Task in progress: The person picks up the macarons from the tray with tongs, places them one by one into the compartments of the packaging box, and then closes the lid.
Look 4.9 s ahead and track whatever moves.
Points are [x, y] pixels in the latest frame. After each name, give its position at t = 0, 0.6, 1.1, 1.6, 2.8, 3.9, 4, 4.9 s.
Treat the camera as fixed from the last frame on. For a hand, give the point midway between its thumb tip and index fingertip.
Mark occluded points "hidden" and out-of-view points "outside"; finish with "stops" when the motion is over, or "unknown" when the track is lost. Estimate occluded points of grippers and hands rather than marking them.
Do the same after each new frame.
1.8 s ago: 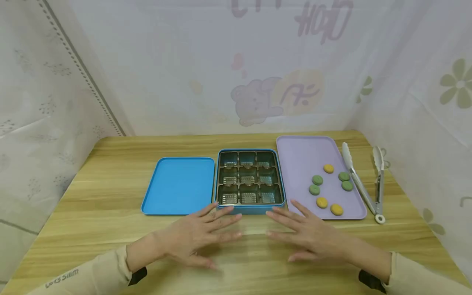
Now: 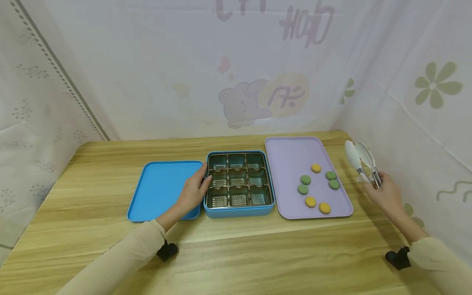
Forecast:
white-tipped metal tongs: [367, 169] [363, 202] [363, 212] [361, 208] [309, 187] [298, 190] [298, 190] [350, 200]
yellow macaron: [324, 208] [324, 208] [324, 208] [325, 202] [270, 185] [257, 193] [255, 197] [255, 199]
right hand: [367, 180] [371, 210] [371, 218] [369, 214] [311, 192] [295, 193] [295, 193] [352, 205]

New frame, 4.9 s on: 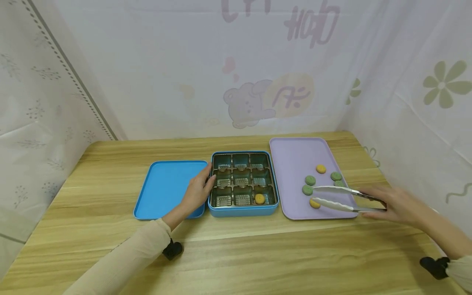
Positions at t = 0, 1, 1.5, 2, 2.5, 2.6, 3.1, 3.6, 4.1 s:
white-tipped metal tongs: [355, 201] [357, 208] [348, 199] [330, 189] [303, 185] [298, 185] [283, 190] [280, 189] [287, 188]
yellow macaron: [315, 203] [315, 202] [307, 192] [290, 184] [264, 183] [259, 185] [244, 193] [243, 194] [243, 201]
right hand: [357, 206] [358, 213] [351, 204] [333, 196] [305, 191] [300, 191] [283, 193] [280, 193] [287, 193]

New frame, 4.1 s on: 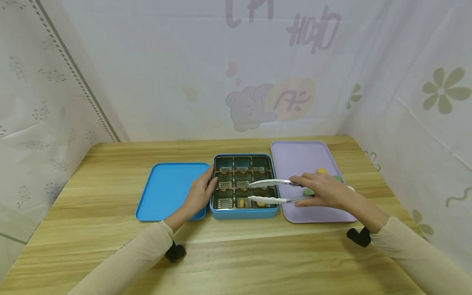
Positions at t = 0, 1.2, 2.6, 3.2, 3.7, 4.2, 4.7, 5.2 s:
white-tipped metal tongs: [288, 191] [353, 182] [351, 182] [347, 177] [332, 171] [292, 180] [264, 193] [262, 196]
yellow macaron: [322, 171] [322, 171] [321, 171] [315, 165] [296, 158] [252, 173] [224, 195] [223, 197]
right hand: [288, 195] [358, 189] [356, 187] [351, 183] [333, 177] [293, 186] [262, 196] [260, 198]

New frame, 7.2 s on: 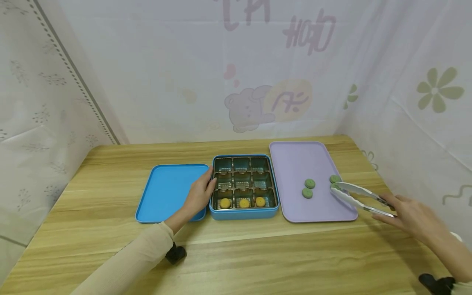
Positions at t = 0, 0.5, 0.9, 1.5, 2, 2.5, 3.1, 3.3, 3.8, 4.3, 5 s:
white-tipped metal tongs: [367, 201] [368, 200] [368, 200] [367, 200] [365, 199] [361, 193] [320, 178] [308, 177] [297, 180] [294, 180] [315, 176]
green macaron: [336, 187] [336, 187] [334, 187] [335, 188] [334, 187] [328, 181] [285, 166] [272, 168] [261, 177] [259, 180] [260, 184]
right hand: [373, 209] [374, 209] [373, 208] [373, 209] [372, 208] [364, 200] [322, 184] [309, 184] [298, 185] [294, 184] [315, 181]

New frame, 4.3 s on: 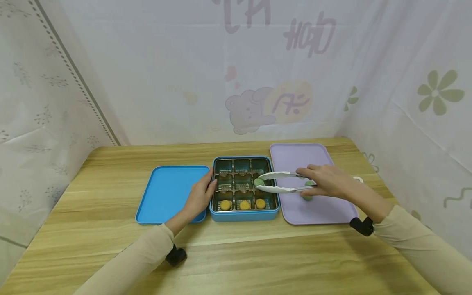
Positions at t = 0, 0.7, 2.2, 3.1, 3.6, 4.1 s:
white-tipped metal tongs: [294, 182] [315, 178] [365, 190] [364, 190] [362, 189] [341, 176]
green macaron: [335, 181] [335, 181] [334, 181] [333, 181] [331, 180] [308, 165]
right hand: [294, 186] [315, 183] [369, 198] [369, 197] [367, 197] [343, 182]

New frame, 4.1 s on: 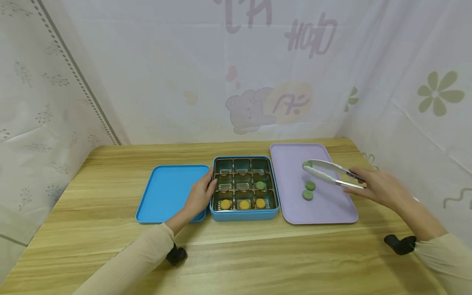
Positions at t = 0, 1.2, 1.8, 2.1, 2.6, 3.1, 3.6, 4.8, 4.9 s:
white-tipped metal tongs: [341, 176] [273, 178] [273, 178] [283, 179] [330, 192] [347, 203] [346, 206] [328, 190] [323, 186]
green macaron: [308, 165] [240, 180] [241, 181] [242, 187] stops
green macaron: [308, 195] [308, 195] [308, 195] [308, 195] [308, 195] [308, 195] [308, 194] [292, 177] [285, 175]
right hand: [343, 182] [272, 182] [273, 183] [284, 185] [330, 198] [349, 209] [347, 211] [330, 196] [324, 193]

